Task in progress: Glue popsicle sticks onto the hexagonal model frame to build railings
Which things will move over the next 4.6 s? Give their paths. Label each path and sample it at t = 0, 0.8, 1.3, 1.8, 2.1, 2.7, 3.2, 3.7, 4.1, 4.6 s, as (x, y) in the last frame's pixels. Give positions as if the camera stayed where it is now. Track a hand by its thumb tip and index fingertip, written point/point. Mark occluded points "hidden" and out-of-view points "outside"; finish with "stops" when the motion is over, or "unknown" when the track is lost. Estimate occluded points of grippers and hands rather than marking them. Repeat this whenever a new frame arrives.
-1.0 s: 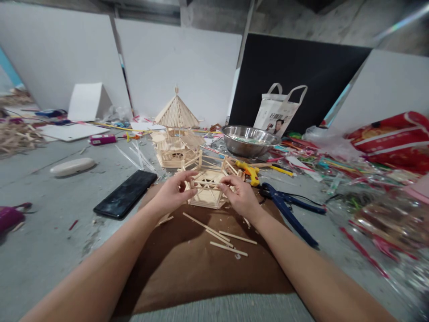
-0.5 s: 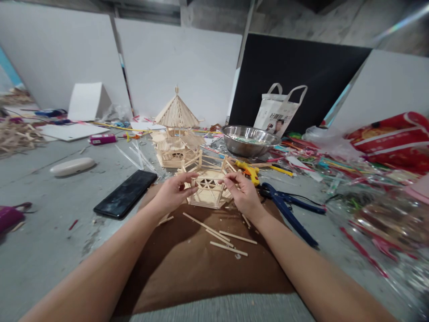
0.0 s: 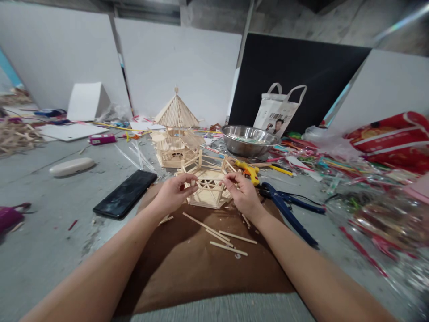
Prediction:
left hand: (197, 188)/(197, 182) (196, 187)/(196, 182) (196, 187)/(196, 183) (196, 187)/(197, 182) (197, 187)/(197, 181) (197, 186)/(197, 183) (198, 184)/(196, 186) (199, 184)/(197, 184) (199, 184)/(198, 180) (186, 172)/(186, 169)
right hand: (225, 180)/(223, 182) (224, 181)/(222, 182) (224, 181)/(222, 182) (223, 182)/(221, 182) (223, 182)/(221, 182) (221, 184)/(219, 183) (221, 186)/(219, 184) (223, 187)/(218, 184) (218, 191)/(215, 188) (234, 174)/(231, 173)

